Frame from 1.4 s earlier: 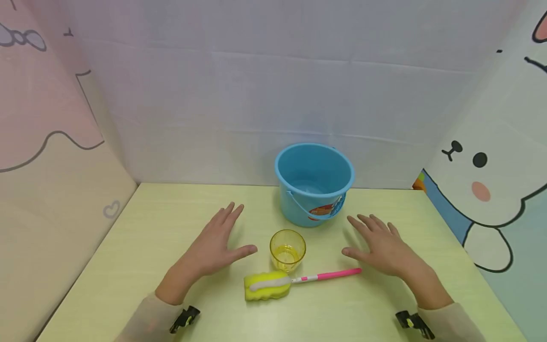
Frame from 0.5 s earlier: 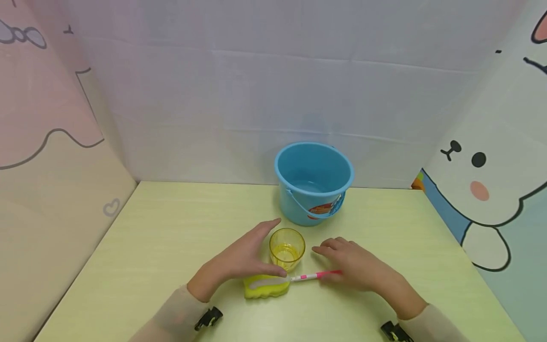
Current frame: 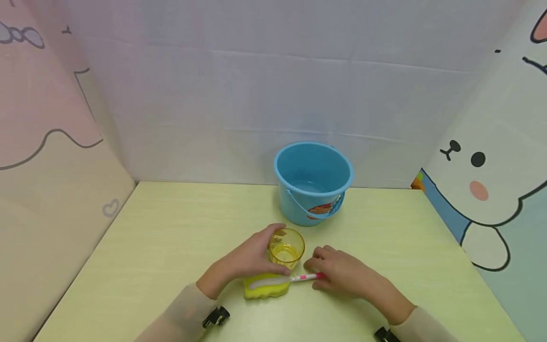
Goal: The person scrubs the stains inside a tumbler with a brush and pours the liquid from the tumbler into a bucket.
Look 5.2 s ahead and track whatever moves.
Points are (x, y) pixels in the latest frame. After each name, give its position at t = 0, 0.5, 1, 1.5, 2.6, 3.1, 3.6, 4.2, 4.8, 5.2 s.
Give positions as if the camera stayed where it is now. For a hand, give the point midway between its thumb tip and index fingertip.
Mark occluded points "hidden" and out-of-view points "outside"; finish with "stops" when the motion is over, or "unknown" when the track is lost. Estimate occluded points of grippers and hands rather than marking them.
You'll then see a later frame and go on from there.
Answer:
yellow sponge brush with pink handle: (295, 278) (295, 279) (305, 277) (319, 275) (332, 230) (323, 225) (311, 224) (301, 227) stops
right hand: (309, 279) (308, 280) (319, 277) (335, 275) (351, 230) (345, 218) (324, 219) (310, 222) stops

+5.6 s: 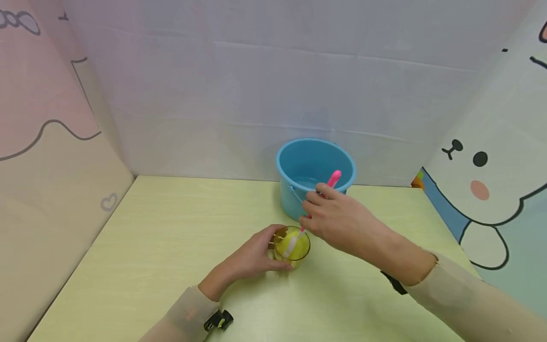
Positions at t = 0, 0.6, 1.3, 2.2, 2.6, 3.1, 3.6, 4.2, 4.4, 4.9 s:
yellow sponge brush with pink handle: (303, 228) (302, 225) (306, 225) (307, 226) (306, 224) (306, 221) (309, 217) (314, 216) (315, 217) (318, 219)
right hand: (313, 226) (311, 220) (315, 222) (315, 225) (314, 223) (314, 219) (318, 216) (328, 216) stops

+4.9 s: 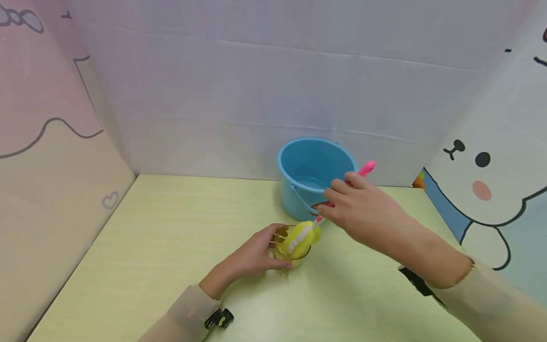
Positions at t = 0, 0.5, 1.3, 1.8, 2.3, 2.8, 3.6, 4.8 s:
right hand: (328, 217) (328, 219) (326, 219) (325, 217) (327, 214) (332, 210) (339, 211) (340, 218)

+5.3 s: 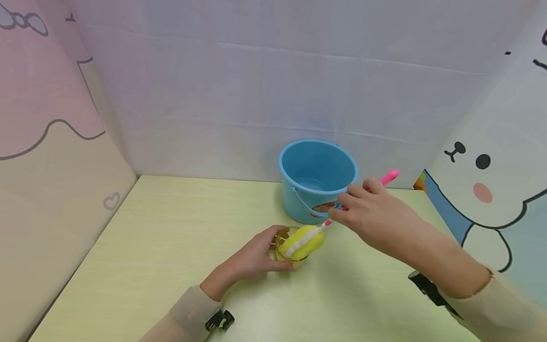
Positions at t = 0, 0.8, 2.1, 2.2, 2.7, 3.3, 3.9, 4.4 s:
yellow sponge brush with pink handle: (328, 223) (322, 219) (335, 213) (336, 213) (342, 216) (341, 222) (330, 223) (322, 220)
right hand: (341, 222) (332, 219) (349, 212) (351, 214) (357, 216) (354, 222) (340, 222) (331, 219)

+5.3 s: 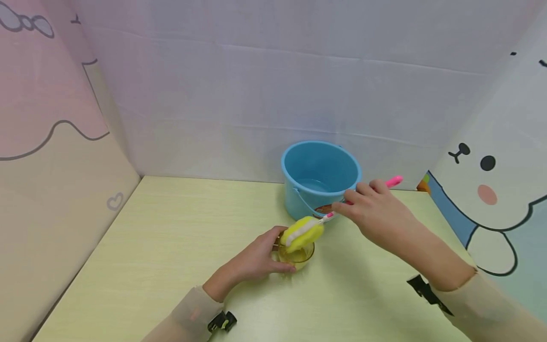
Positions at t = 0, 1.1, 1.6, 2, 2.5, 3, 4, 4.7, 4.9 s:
yellow sponge brush with pink handle: (330, 216) (349, 217) (354, 221) (358, 223) (367, 222) (378, 221) (372, 233) (369, 239) (368, 240)
right hand: (343, 215) (364, 218) (369, 222) (372, 225) (381, 225) (389, 226) (382, 235) (378, 241) (378, 243)

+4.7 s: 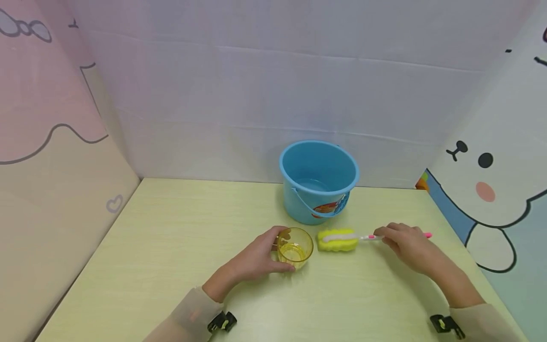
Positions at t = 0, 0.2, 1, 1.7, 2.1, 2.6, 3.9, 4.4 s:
right hand: (377, 240) (377, 242) (374, 244) (377, 235) (377, 224) (374, 204) (360, 157) (353, 157)

